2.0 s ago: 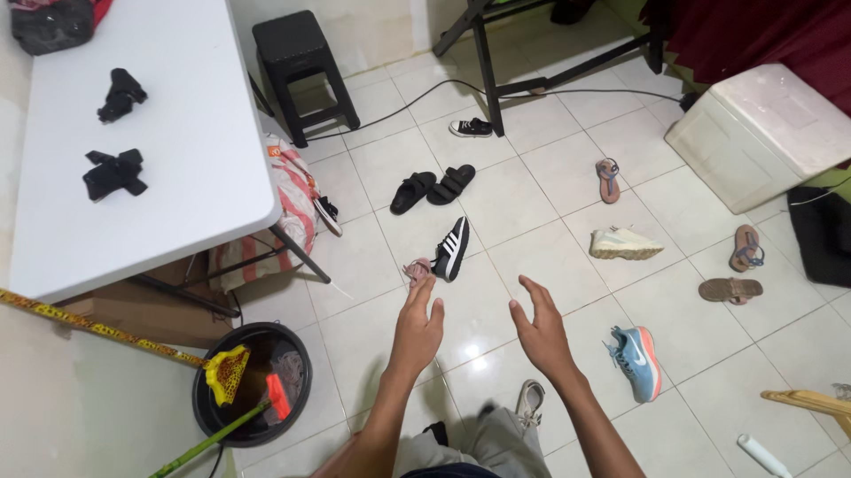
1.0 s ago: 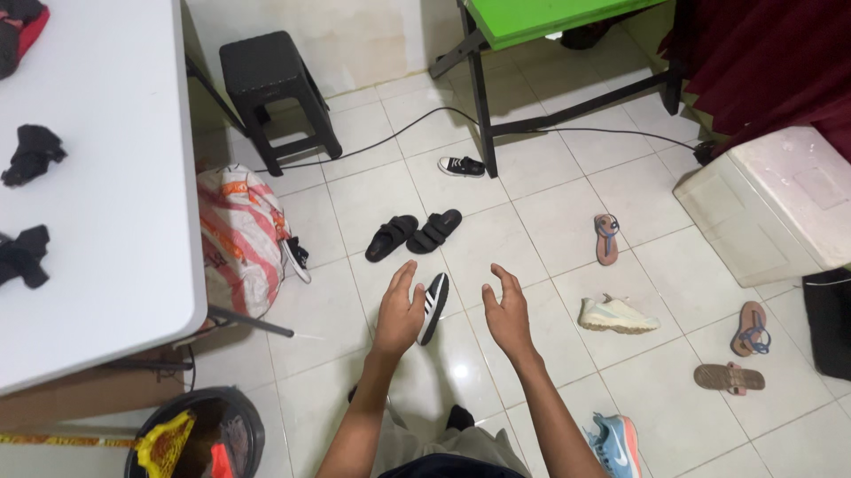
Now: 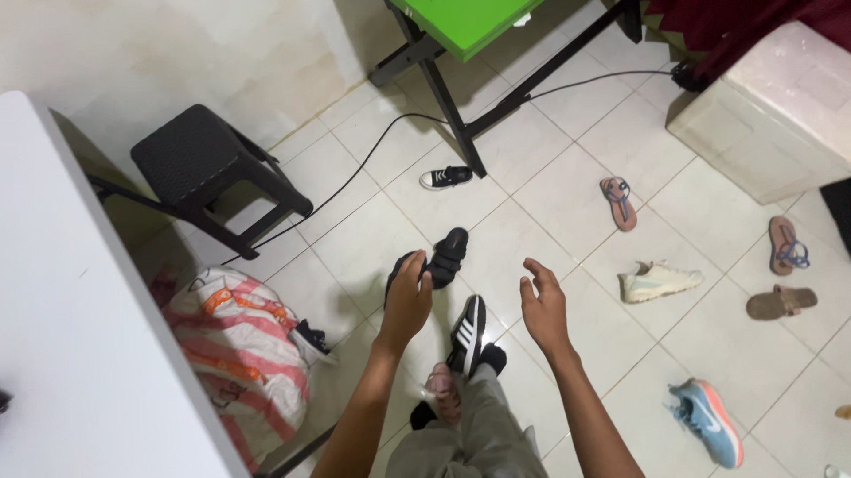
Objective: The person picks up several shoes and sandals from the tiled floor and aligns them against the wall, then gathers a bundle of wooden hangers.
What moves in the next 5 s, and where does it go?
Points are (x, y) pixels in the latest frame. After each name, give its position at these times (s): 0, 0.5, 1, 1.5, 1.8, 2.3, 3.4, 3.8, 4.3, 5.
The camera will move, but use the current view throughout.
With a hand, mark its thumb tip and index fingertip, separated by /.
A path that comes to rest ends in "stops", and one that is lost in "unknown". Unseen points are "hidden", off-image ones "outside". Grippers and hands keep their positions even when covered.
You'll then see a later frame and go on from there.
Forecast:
black three-strap slide sandal: (448, 258) (448, 258) (448, 258) (457, 264) (460, 268) (474, 264) (484, 244) (499, 249) (592, 280) (815, 429)
left hand: (426, 272)/(421, 252) (440, 242)/(434, 230) (435, 258)/(432, 253) (437, 277)/(433, 269) (436, 275)/(433, 270) (438, 278)/(432, 274) (485, 250)/(462, 229) (497, 241)/(480, 217) (585, 255)/(581, 229) (763, 397)/(788, 378)
right hand: (524, 280)/(528, 262) (515, 245)/(515, 244) (483, 261)/(484, 258) (460, 271)/(467, 251) (469, 273)/(476, 265) (480, 263)/(488, 265) (509, 263)/(523, 249) (526, 283)/(536, 262) (575, 312)/(588, 301) (754, 438)/(785, 451)

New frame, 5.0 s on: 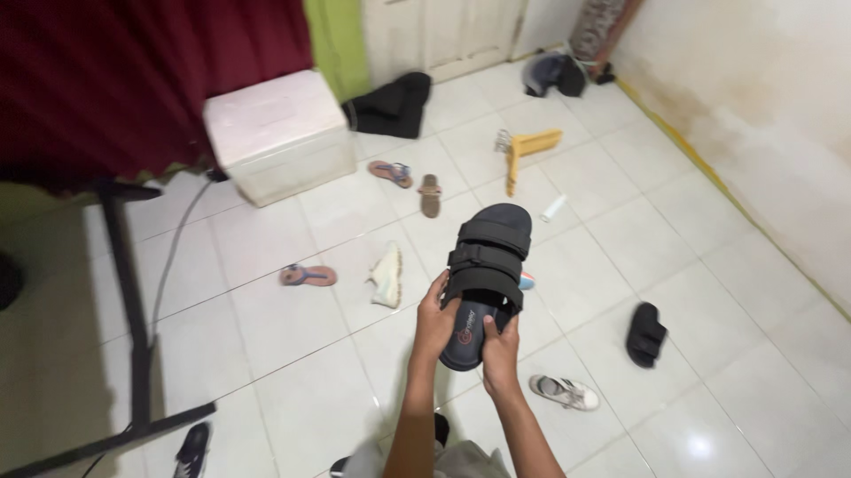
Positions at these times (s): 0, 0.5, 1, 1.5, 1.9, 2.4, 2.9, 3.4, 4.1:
black three-strap slide sandal: (484, 283) (521, 245) (522, 183) (552, 140) (584, 110) (610, 76) (611, 38) (612, 12) outside
left hand: (459, 296)/(448, 268) (493, 248)/(491, 228) (493, 180)/(499, 167) (526, 145)/(532, 125) (554, 104)/(582, 85) (581, 70)/(608, 51) (583, 36)/(607, 22) (586, 20)/(603, 0) (620, 6)/outside
right hand: (488, 317)/(500, 296) (516, 278)/(535, 268) (526, 207)/(544, 207) (563, 161)/(577, 154) (584, 140)/(601, 134) (609, 109)/(627, 107) (611, 64)/(628, 62) (617, 33)/(631, 29) (653, 0)/outside

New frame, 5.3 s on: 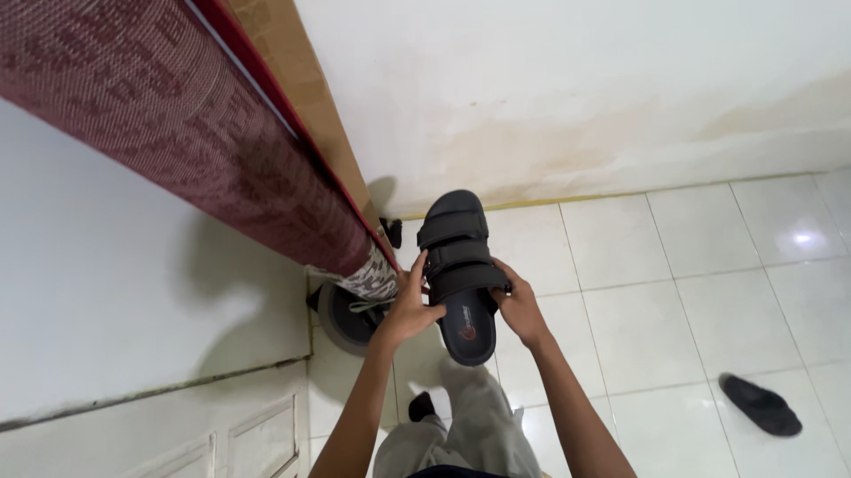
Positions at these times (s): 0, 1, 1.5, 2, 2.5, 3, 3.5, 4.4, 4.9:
black three-strap slide sandal: (460, 276) (445, 260) (423, 260) (419, 262) (415, 259) (416, 255) (425, 243) stops
left hand: (440, 310)/(422, 251) (429, 276)/(420, 244) (410, 274)/(403, 248) (403, 269)/(406, 254) (403, 269)/(397, 262) (410, 269)/(393, 259) (443, 258)/(432, 242) (553, 299)/(556, 280) (670, 373)/(678, 355)
right hand: (493, 290)/(491, 259) (467, 265)/(466, 249) (443, 262)/(441, 247) (434, 263)/(435, 250) (429, 270)/(429, 262) (431, 265)/(437, 249) (462, 248)/(461, 246) (604, 327)/(603, 319) (745, 443)/(747, 434)

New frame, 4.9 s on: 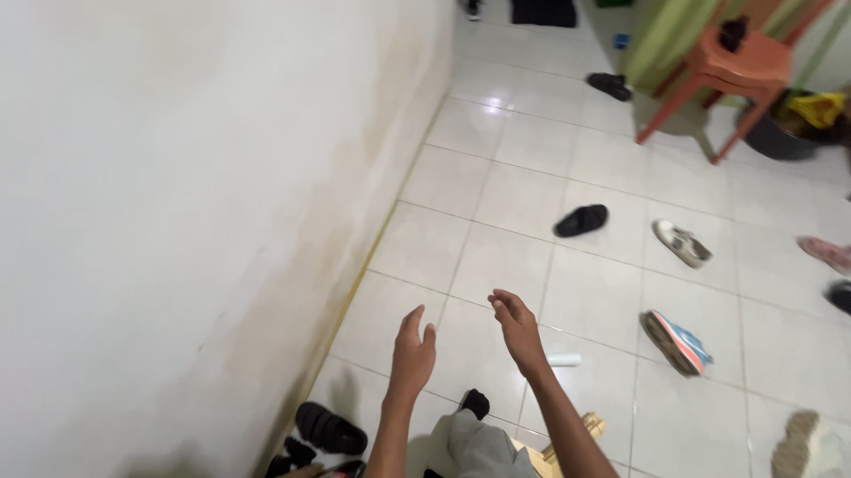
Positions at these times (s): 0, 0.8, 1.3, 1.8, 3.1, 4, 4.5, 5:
left hand: (430, 325)/(422, 306) (573, 291)/(566, 272) (574, 256)/(573, 243) (563, 195)/(565, 188) (589, 91)/(586, 86) (568, 45)/(569, 43) (573, 19)/(575, 19) (584, 4)/(585, 2)
right hand: (497, 302)/(494, 292) (645, 299)/(638, 289) (654, 272)/(649, 266) (616, 214)/(618, 212) (633, 99)/(633, 98) (599, 52)/(601, 55) (610, 17)/(610, 21) (625, 9)/(624, 14)

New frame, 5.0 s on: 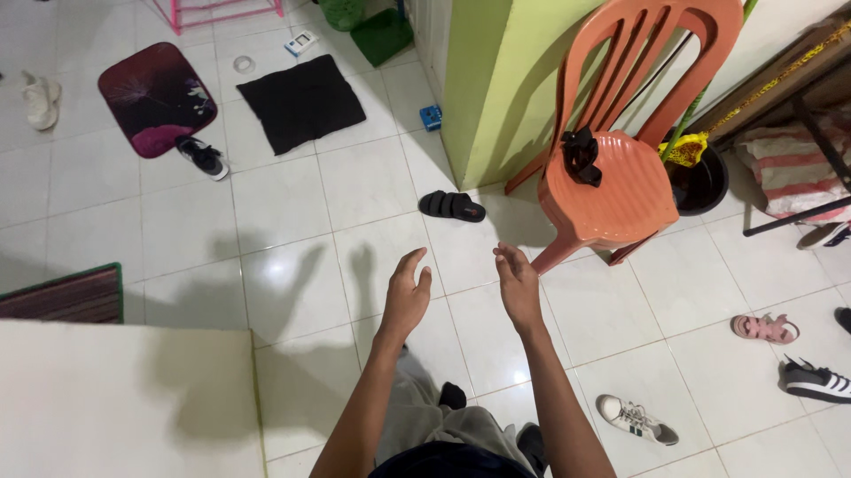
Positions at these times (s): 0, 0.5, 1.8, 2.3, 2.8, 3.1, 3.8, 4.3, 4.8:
black three-strap slide sandal: (452, 207) (452, 207) (452, 207) (452, 207) (466, 196) (471, 200) (464, 195) (462, 200) (455, 184)
left hand: (427, 268)/(424, 248) (424, 183)/(426, 170) (444, 129)/(434, 135) (443, 153)/(433, 160) (442, 185)/(438, 181) (450, 190)/(443, 184) (462, 182)/(456, 169) (454, 192)/(454, 172) (445, 176)/(450, 157)
right hand: (500, 256)/(498, 246) (500, 182)/(500, 177) (506, 137)/(509, 142) (494, 143)/(489, 148) (477, 171)/(481, 175) (472, 184)/(477, 189) (466, 189)/(469, 192) (465, 194)/(482, 192) (461, 180)/(478, 177)

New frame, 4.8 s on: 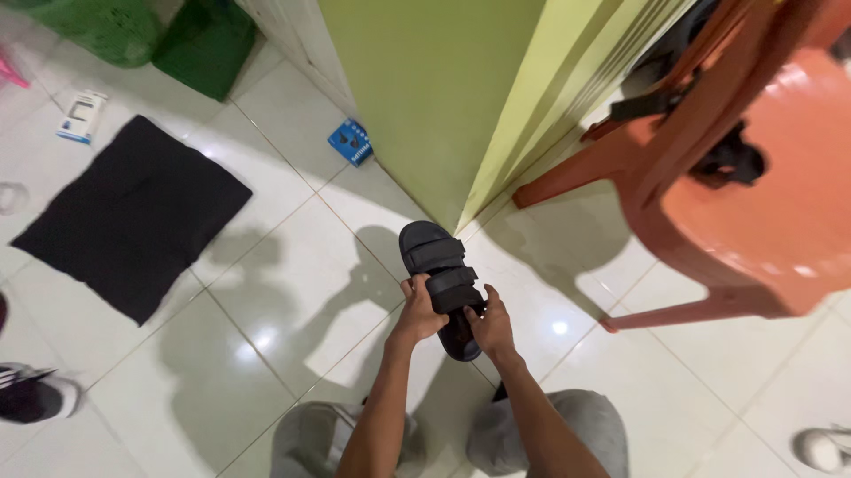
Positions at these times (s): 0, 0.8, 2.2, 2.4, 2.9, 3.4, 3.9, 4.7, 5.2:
black three-strap slide sandal: (443, 285) (514, 332) outside outside outside outside outside outside outside
left hand: (442, 319)/(428, 277) (514, 397)/(506, 326) outside outside outside outside outside unknown
right hand: (467, 308)/(488, 283) (544, 396)/(585, 344) outside outside outside outside outside outside unknown

